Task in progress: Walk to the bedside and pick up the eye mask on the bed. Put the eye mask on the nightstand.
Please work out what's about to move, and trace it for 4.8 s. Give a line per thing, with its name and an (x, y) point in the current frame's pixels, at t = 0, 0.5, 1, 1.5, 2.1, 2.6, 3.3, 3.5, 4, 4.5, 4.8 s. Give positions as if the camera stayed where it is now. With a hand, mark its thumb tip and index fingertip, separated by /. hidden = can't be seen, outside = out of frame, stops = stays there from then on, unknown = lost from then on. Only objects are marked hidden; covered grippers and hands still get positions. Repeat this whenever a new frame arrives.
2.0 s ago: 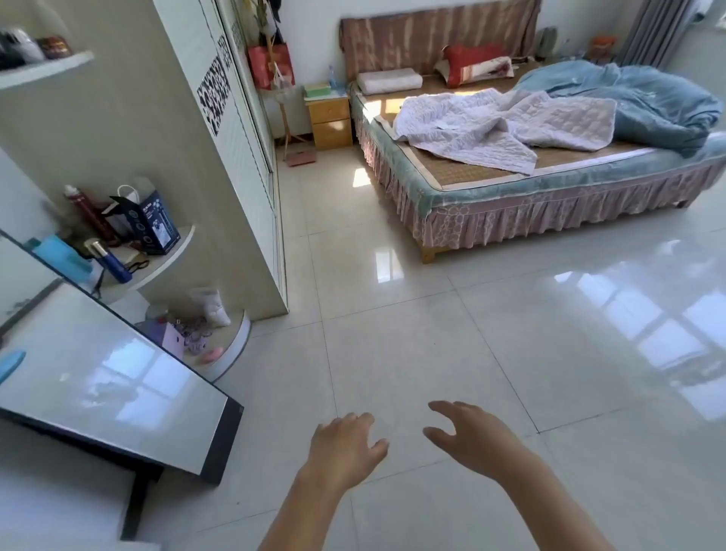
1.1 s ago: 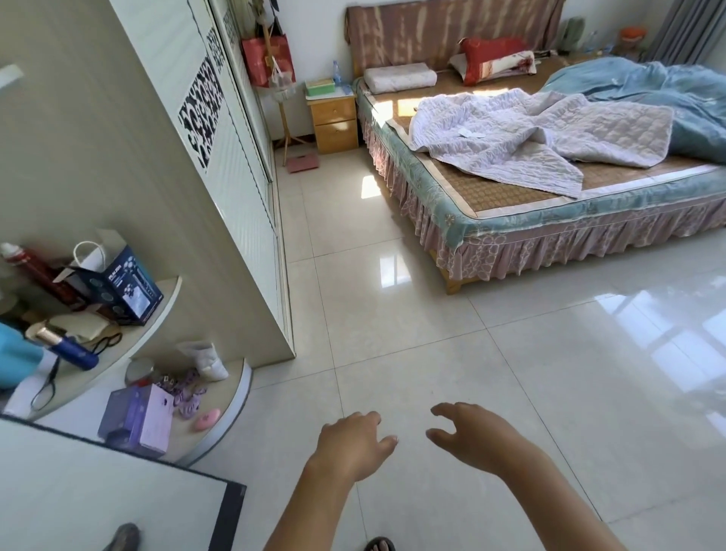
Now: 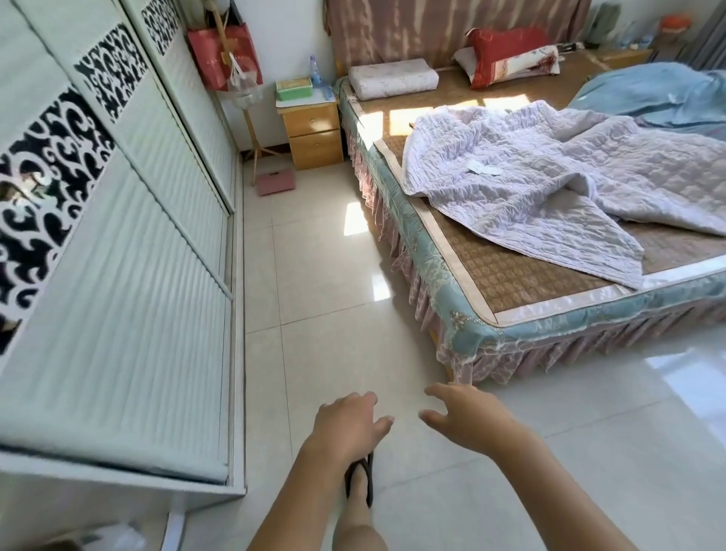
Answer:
eye mask with floral print and white back: (484, 168) (484, 168) (484, 168) (484, 168) (484, 168) (484, 168) (484, 157) (473, 143) (443, 90) (371, 59) (332, 53)
left hand: (391, 411)/(375, 402) (366, 235)/(357, 237) (396, 155)/(388, 160) (420, 119)/(416, 124) (438, 108)/(439, 113) (465, 151)/(466, 155) (475, 155)/(473, 152) (472, 141)/(473, 138) (444, 80)/(442, 78) (360, 50)/(359, 50) (324, 47)/(323, 47)
right hand: (418, 406)/(421, 383) (389, 236)/(396, 235) (412, 152)/(417, 154) (430, 122)/(436, 124) (448, 109)/(457, 115) (465, 148)/(473, 150) (468, 157)/(474, 160) (472, 145)/(478, 148) (445, 88)/(450, 89) (375, 60)/(378, 63) (336, 54)/(336, 55)

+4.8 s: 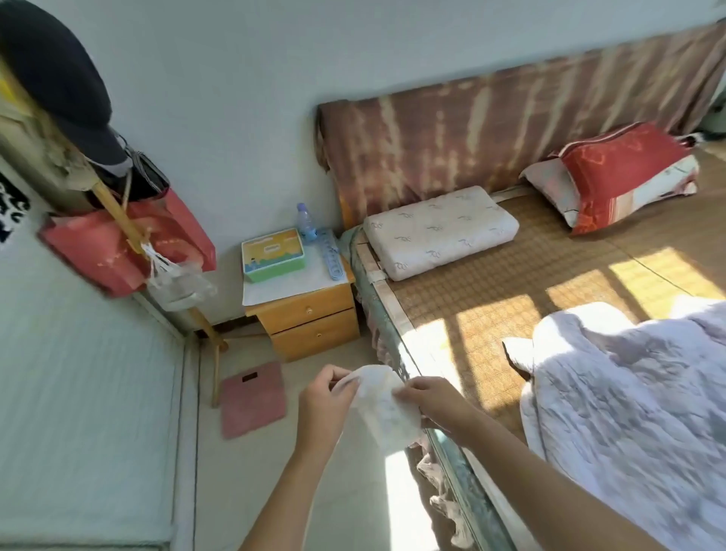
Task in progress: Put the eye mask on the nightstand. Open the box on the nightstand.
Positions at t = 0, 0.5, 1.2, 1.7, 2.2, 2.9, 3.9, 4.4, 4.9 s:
eye mask with floral print and white back: (383, 406) (327, 307) (292, 237) (262, 234) (264, 290) (260, 283) stops
left hand: (355, 381)/(355, 387) (330, 309)/(328, 302) (280, 238)/(274, 239) (257, 241)/(254, 240) (261, 289)/(258, 294) (254, 275)/(246, 275) (248, 269)/(244, 273) (265, 265)/(244, 272) (246, 269)/(244, 271)
right hand: (394, 393)/(396, 403) (334, 301)/(324, 309) (300, 233)/(299, 235) (266, 229)/(266, 228) (283, 265)/(289, 266) (292, 264)/(297, 267) (307, 253)/(305, 258) stops

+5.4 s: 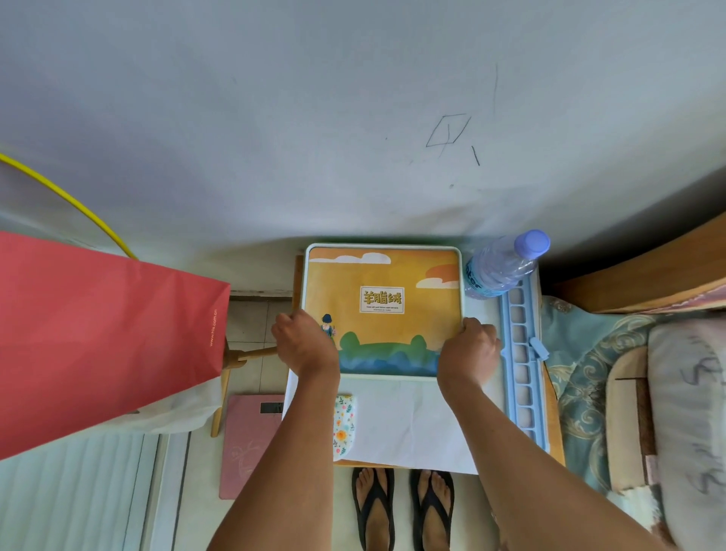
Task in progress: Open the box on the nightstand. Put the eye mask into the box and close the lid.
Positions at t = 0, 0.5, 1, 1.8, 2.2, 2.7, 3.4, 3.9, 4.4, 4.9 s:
eye mask with floral print and white back: (343, 425) (343, 425) (343, 425) (343, 425) (343, 425) (343, 425) (343, 425) (343, 425) (343, 425) (344, 441)
yellow illustrated box lid: (382, 310) (383, 310) (384, 306) (365, 290) (382, 332) (522, 441) (529, 422) (540, 427) stops
left hand: (301, 330)/(298, 323) (311, 319)/(303, 322) (345, 310)/(305, 323) (330, 311)/(311, 318) (341, 349)/(294, 337) (467, 457)/(428, 441) (507, 449)/(450, 405) (439, 461)/(414, 433) (327, 435)/(325, 399) (338, 433)/(336, 409)
right hand: (475, 346)/(465, 330) (463, 347)/(462, 326) (469, 328)/(476, 317) (449, 290)/(456, 292) (481, 340)/(489, 343) (635, 472)/(629, 471) (595, 461)/(622, 458) (591, 473)/(599, 438) (447, 458)/(448, 437) (428, 454)/(431, 435)

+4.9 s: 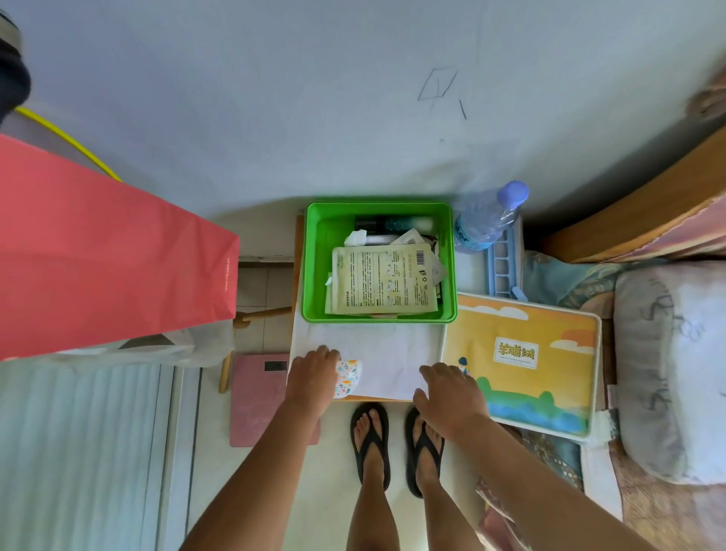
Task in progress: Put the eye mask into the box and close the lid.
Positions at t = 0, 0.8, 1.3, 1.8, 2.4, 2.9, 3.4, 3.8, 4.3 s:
eye mask with floral print and white back: (346, 376) (381, 278) (381, 280) (381, 280) (381, 280) hidden hidden hidden hidden
yellow illustrated box lid: (517, 362) (517, 362) (517, 362) (521, 362) (539, 365) (437, 328) (373, 273) (375, 259) (378, 260)
left hand: (340, 371)/(338, 353) (371, 280)/(364, 285) (432, 350)/(419, 340) (456, 372)/(444, 365) (461, 366)/(454, 355) (355, 337)/(347, 329) (293, 286)/(291, 278) (297, 274)/(297, 267) (334, 276)/(300, 235)
right hand: (419, 383)/(422, 371) (446, 375)/(444, 362) (495, 382)/(489, 366) (550, 404)/(557, 364) (591, 389)/(615, 353) (498, 342)/(531, 300) (414, 283)/(451, 254) (400, 283)/(450, 250) (401, 305)/(452, 251)

